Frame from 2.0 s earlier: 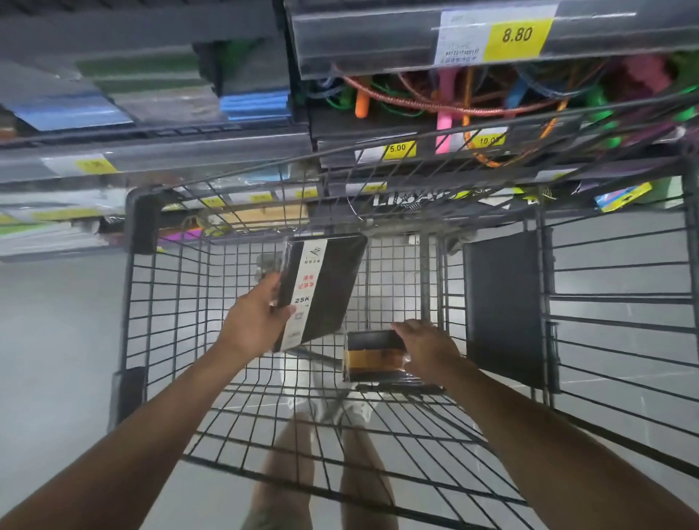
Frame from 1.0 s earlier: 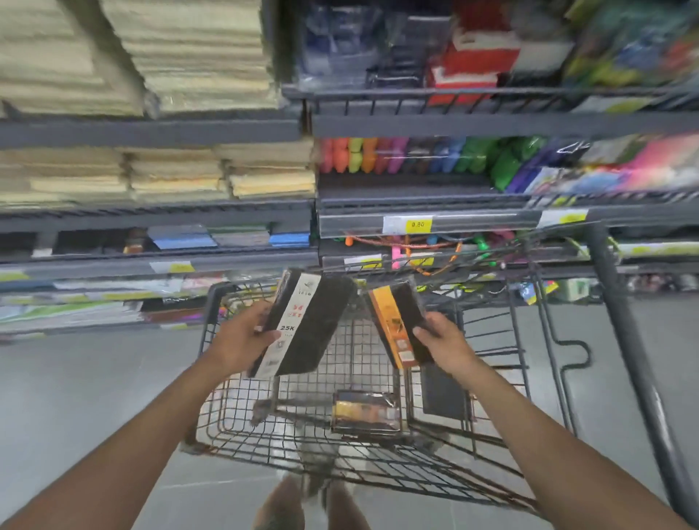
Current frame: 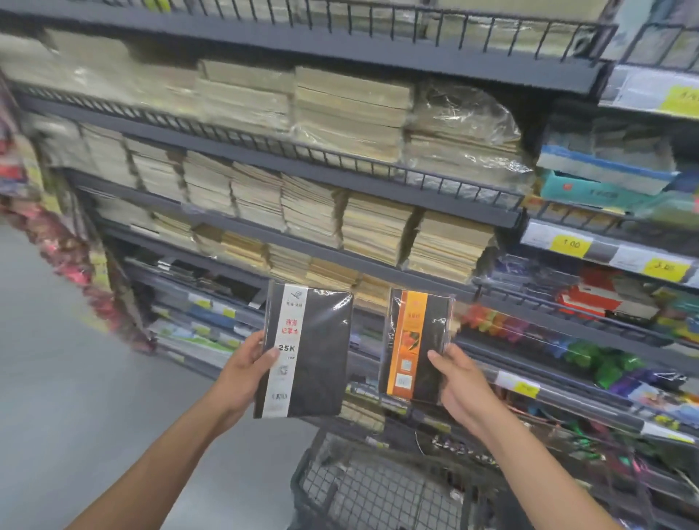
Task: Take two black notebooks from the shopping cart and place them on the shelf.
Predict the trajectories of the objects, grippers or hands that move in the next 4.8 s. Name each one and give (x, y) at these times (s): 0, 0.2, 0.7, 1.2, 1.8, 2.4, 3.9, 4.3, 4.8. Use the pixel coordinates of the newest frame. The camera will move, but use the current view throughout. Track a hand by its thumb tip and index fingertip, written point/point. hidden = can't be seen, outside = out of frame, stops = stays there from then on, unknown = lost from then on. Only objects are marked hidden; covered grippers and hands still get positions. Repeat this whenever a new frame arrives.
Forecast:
large black notebook with white band: (306, 350) (230, 362) (49, 388) (74, 343) (146, 283) (188, 302) (229, 334) stops
small black notebook with orange band: (416, 345) (348, 349) (211, 354) (208, 328) (243, 294) (265, 317) (280, 325) (300, 317) (308, 305)
left hand: (269, 351)/(277, 334) (192, 362)/(202, 345) (9, 387)/(28, 365) (46, 335)/(62, 322) (126, 277)/(139, 268) (174, 297)/(182, 288) (218, 326)/(224, 323) stops
right hand: (421, 355)/(415, 348) (353, 356)/(350, 347) (221, 362)/(234, 351) (221, 337)/(225, 328) (254, 298)/(254, 291) (268, 323)/(284, 316) (268, 332)/(292, 326) (286, 300)/(308, 303) (296, 304)/(314, 307)

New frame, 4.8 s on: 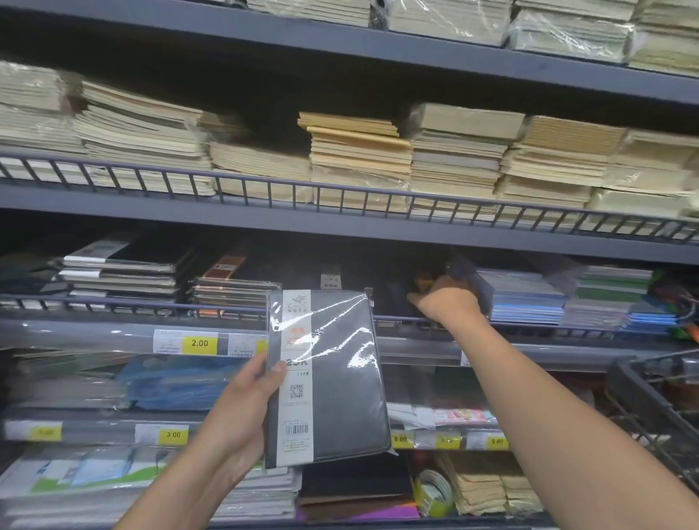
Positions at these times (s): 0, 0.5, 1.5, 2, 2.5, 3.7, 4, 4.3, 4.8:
large black notebook with white band: (327, 375) (353, 336) (351, 270) (347, 283) (351, 284) (359, 307) stops
small black notebook with orange band: (430, 291) (442, 299) stops
left hand: (286, 364)/(300, 357) (311, 324)/(325, 321) (309, 290)/(302, 268) (337, 300)/(327, 296) (337, 299)/(328, 289) (502, 83)/(433, 85) unknown
right hand: (410, 291)/(435, 294) (398, 367)/(391, 348) (385, 272)/(398, 269) (357, 296)/(377, 277) (354, 300)/(370, 283) outside unknown

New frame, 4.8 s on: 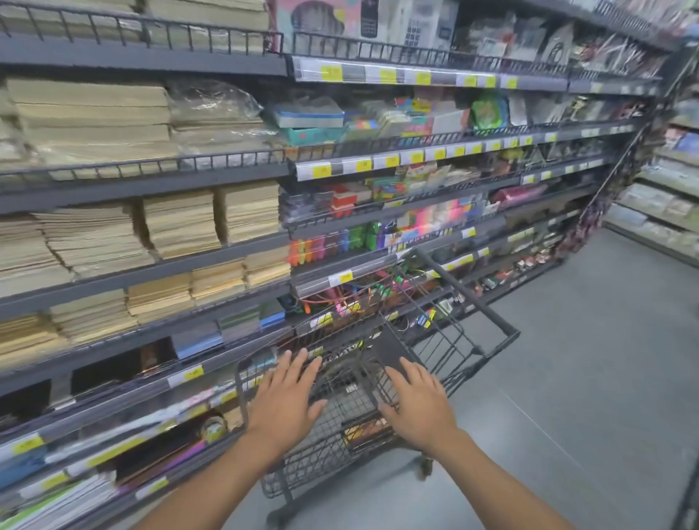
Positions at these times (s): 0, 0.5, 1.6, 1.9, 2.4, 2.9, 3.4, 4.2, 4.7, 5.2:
small black notebook with orange band: (368, 429) (368, 429) (368, 429) (371, 431) (353, 398) (339, 382) (320, 397) (309, 366) (309, 309) (248, 327)
small black notebook with orange band: hidden hidden hidden hidden (365, 396) (365, 396) (366, 427) (350, 346) (347, 281) (307, 273)
left hand: (331, 390)/(320, 348) (355, 353)/(347, 323) (337, 416)/(337, 392) (336, 418)/(333, 395) (323, 372)/(320, 384) (333, 369)/(331, 368) (317, 387)/(314, 383) (307, 356)/(306, 349) (307, 297)/(296, 292) (236, 327)/(229, 314)
right hand: (381, 397)/(389, 361) (398, 350)/(401, 332) (375, 407)/(363, 397) (372, 413)/(370, 412) (360, 385)/(359, 386) (351, 372)/(349, 375) (374, 417)/(366, 408) (359, 348)/(358, 347) (354, 292)/(349, 287) (309, 286)/(299, 282)

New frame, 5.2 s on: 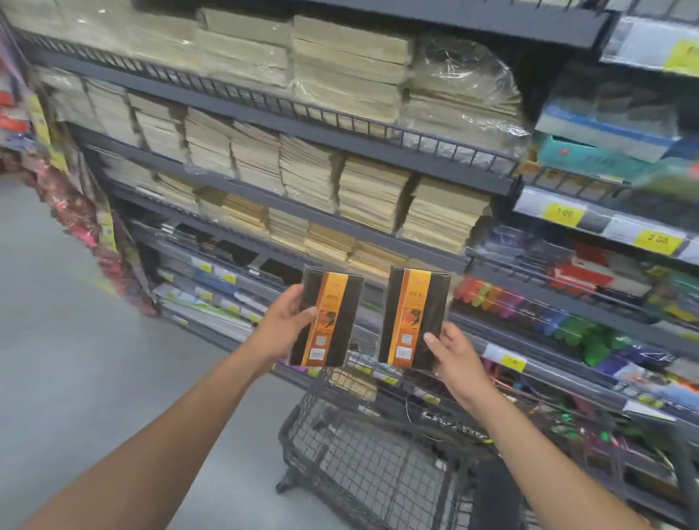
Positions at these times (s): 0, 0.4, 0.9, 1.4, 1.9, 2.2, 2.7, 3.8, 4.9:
small black notebook with orange band: (325, 319) (139, 317) outside (53, 241) (129, 197) (148, 198) (203, 254) (226, 293) (231, 292)
small black notebook with orange band: (414, 318) (244, 311) (113, 288) (140, 235) (195, 205) (215, 214) (249, 270) (261, 302) (288, 279)
left hand: (308, 310)/(316, 294) (118, 308)/(130, 287) outside (44, 227)/(58, 214) (126, 188)/(138, 179) (152, 189)/(162, 178) (203, 243)/(213, 233) (228, 280)/(233, 277) (231, 279)/(237, 273)
right hand: (416, 333)/(414, 320) (272, 325)/(271, 311) (161, 305)/(164, 295) (178, 251)/(177, 245) (222, 228)/(224, 222) (238, 239)/(241, 233) (268, 282)/(274, 277) (286, 300)/(297, 290) (295, 272)/(320, 271)

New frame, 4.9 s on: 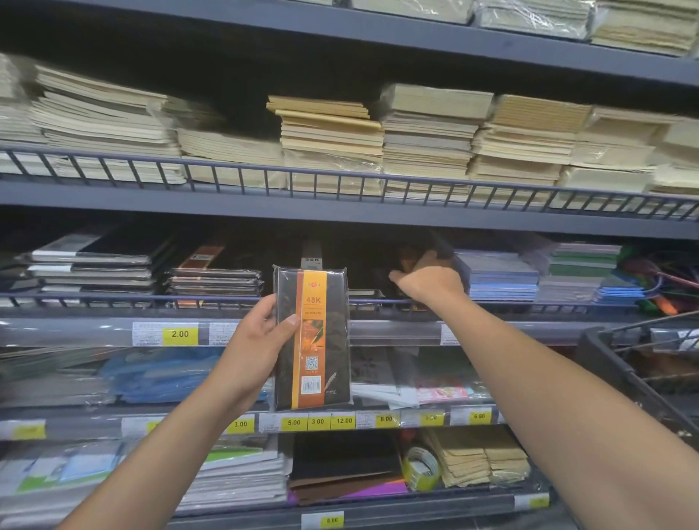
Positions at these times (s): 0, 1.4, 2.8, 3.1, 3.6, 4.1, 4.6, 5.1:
small black notebook with orange band: (312, 338) (417, 278) (425, 274) (424, 275) (423, 274) (419, 271) (415, 272) (413, 272)
left hand: (300, 309)/(304, 293) (396, 292)/(371, 273) (385, 290)/(394, 262) (388, 291)/(395, 265) (390, 291)/(393, 271) (388, 289)/(392, 272) (384, 288)/(384, 269) (391, 290)/(381, 259)
right hand: (393, 272)/(429, 260) (441, 293)/(437, 295) (457, 279)/(449, 274) (451, 279)/(446, 280) (441, 284)/(446, 296) (446, 281)/(437, 276) (445, 278)/(445, 276) (435, 287)/(439, 275)

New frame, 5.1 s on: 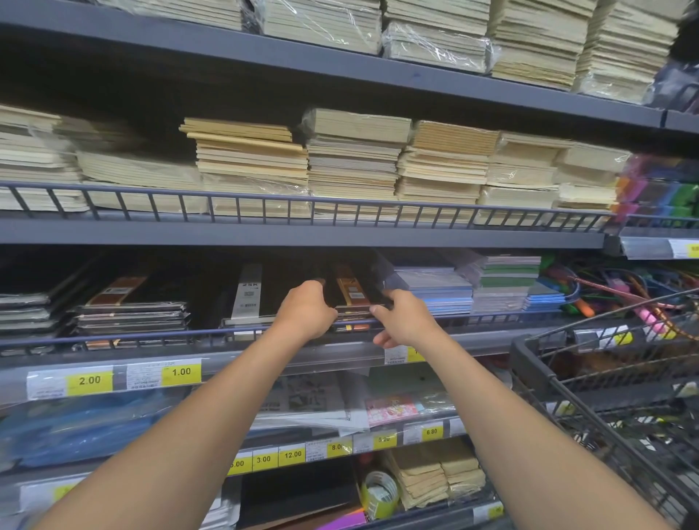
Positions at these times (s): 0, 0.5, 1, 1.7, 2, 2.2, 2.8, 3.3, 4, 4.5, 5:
left hand: (331, 311)/(321, 280) (322, 314)/(330, 301) (323, 317)/(328, 304) (276, 288)/(298, 263) (235, 284)/(237, 271) (254, 309)/(235, 294) (256, 328)/(237, 313) (226, 330)/(233, 303) (295, 317)/(311, 282) (341, 326)/(344, 319) (284, 311)/(301, 277)
right hand: (375, 305)/(380, 293) (380, 312)/(391, 293) (385, 301)/(386, 293) (391, 292)/(387, 278) (317, 271)/(312, 274) (285, 293)/(304, 277) (284, 327)/(294, 306) (301, 324)/(300, 318) (390, 307)/(385, 284) (386, 314)/(382, 289) (366, 308)/(367, 288)

